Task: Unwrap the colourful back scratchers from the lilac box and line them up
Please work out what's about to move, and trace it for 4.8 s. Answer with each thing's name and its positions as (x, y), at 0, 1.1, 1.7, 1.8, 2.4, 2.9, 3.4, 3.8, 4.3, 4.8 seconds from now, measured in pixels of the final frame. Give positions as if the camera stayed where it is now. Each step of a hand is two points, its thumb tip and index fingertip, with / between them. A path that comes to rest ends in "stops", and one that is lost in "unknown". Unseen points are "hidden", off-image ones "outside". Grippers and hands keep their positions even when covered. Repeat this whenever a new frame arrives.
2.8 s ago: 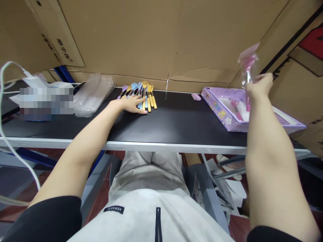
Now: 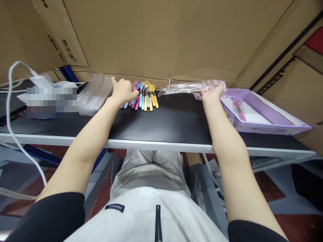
clear plastic sleeve: (189, 87) (157, 121) (142, 121) (140, 120) (142, 121) (138, 122) (137, 123) (136, 117) stops
small pink label card: (221, 86) (166, 87) (163, 91) (163, 91) (162, 90) (160, 90) (158, 90) (192, 82) (199, 92) (199, 94)
right hand: (218, 80)/(211, 79) (165, 87)/(168, 91) (165, 88)/(175, 90) (166, 88)/(176, 90) (168, 87)/(172, 88) (162, 86)/(166, 89) (160, 88)/(164, 91) (196, 83)/(195, 80) (204, 90)/(200, 91) unknown

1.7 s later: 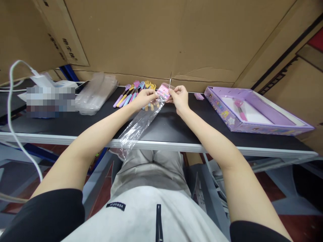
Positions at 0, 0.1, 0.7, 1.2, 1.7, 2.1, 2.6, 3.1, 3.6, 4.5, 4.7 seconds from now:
clear plastic sleeve: (142, 121) (141, 120) (143, 121) (138, 122) (137, 122) (137, 116) (137, 117) (137, 118) (136, 115) (152, 81) (117, 73)
small pink label card: (164, 91) (164, 91) (163, 89) (161, 89) (159, 89) (193, 81) (200, 91) (200, 93) (199, 96) stops
left hand: (161, 97)/(156, 99) (160, 96)/(157, 98) (161, 93)/(159, 96) (158, 93)/(155, 96) (152, 94)/(152, 97) (143, 91)/(143, 92) (144, 90)/(144, 90) (146, 90)/(146, 91) (148, 86)/(147, 87) (157, 93)/(156, 78) (134, 79)/(130, 67)
right hand: (166, 87)/(175, 90) (167, 87)/(176, 90) (168, 86)/(173, 88) (163, 85)/(167, 89) (161, 88)/(164, 91) (197, 82)/(196, 79) (205, 90)/(201, 90) unknown

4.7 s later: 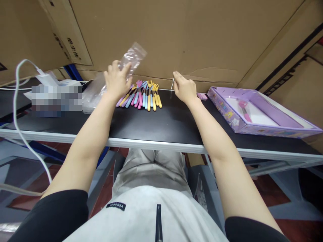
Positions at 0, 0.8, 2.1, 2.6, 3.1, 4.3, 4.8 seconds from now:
clear plastic sleeve: (120, 73) (101, 90) stops
pink back scratcher: (245, 111) (245, 111) hidden (270, 54) hidden (183, 85) (182, 86)
clear plastic sleeve: (245, 111) (245, 111) hidden (274, 48) hidden (187, 83) (186, 84)
small lilac label card: hidden hidden hidden (299, 5) hidden (213, 79) (212, 81)
left hand: (137, 79)/(133, 67) (126, 86)/(112, 84) (155, 111)/(154, 98) (155, 111)/(154, 99) (160, 104)/(153, 102) (159, 91)/(161, 92) (157, 91)/(158, 93)
right hand: (174, 82)/(171, 72) (178, 88)/(173, 84) unknown

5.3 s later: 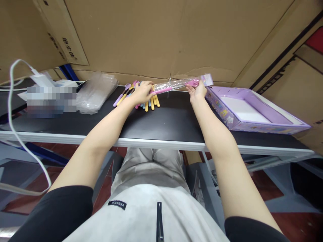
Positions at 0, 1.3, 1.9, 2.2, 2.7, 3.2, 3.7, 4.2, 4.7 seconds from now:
pink back scratcher: (175, 87) (140, 81) (140, 89) (139, 89) (137, 89) (137, 89) (137, 89) (137, 89) hidden
clear plastic sleeve: (182, 83) (196, 82) (190, 86) (183, 92) (160, 118) (159, 118) (157, 119) (161, 119) (141, 118)
small lilac label card: (207, 80) (226, 87) (220, 84) (206, 77) (166, 82) (165, 83) (167, 86) (167, 88) (160, 90)
left hand: (154, 94)/(153, 94) (146, 73)/(145, 75) (151, 107)/(147, 103) (153, 89)/(151, 91) (160, 87)/(158, 89) (158, 89)/(156, 89) (160, 91)/(159, 91) (161, 92)/(160, 91) (152, 91)/(153, 91)
right hand: (200, 80)/(196, 81) (223, 84)/(216, 80) (215, 80)/(209, 79) (203, 77)/(199, 78) (161, 85)/(164, 87) (163, 85)/(168, 87) (170, 81)/(174, 82) (167, 82)/(171, 84) (163, 90)/(167, 90)

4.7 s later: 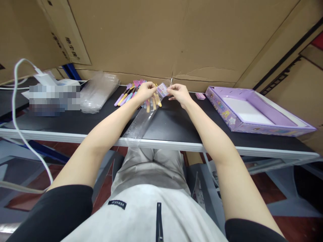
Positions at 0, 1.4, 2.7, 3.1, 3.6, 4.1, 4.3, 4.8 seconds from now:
clear plastic sleeve: (142, 118) (148, 110) (145, 108) (145, 109) (145, 109) (145, 108) (145, 109) (143, 107)
small lilac label card: (162, 90) (198, 84) (197, 94) stops
left hand: (154, 91)/(155, 91) (147, 86)/(146, 86) (147, 85)/(147, 86) (147, 86)/(147, 86) (147, 85)/(147, 87) (148, 85)/(147, 87) (148, 85)/(147, 86) (151, 82)/(151, 85)
right hand: (164, 91)/(169, 90) (198, 84)/(199, 81) (205, 94)/(205, 91) (195, 97)/(206, 92) (197, 97)/(204, 92) (196, 97)/(204, 92) (194, 95)/(203, 89) (163, 90)/(159, 80)

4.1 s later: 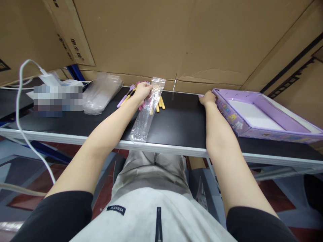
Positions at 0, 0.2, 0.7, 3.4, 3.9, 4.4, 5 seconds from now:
clear plastic sleeve: (148, 110) (147, 110) (145, 109) (102, 93) stops
right hand: (200, 99)/(208, 94) (198, 97)/(207, 91) (167, 92)/(163, 82) (177, 103)/(177, 101) stops

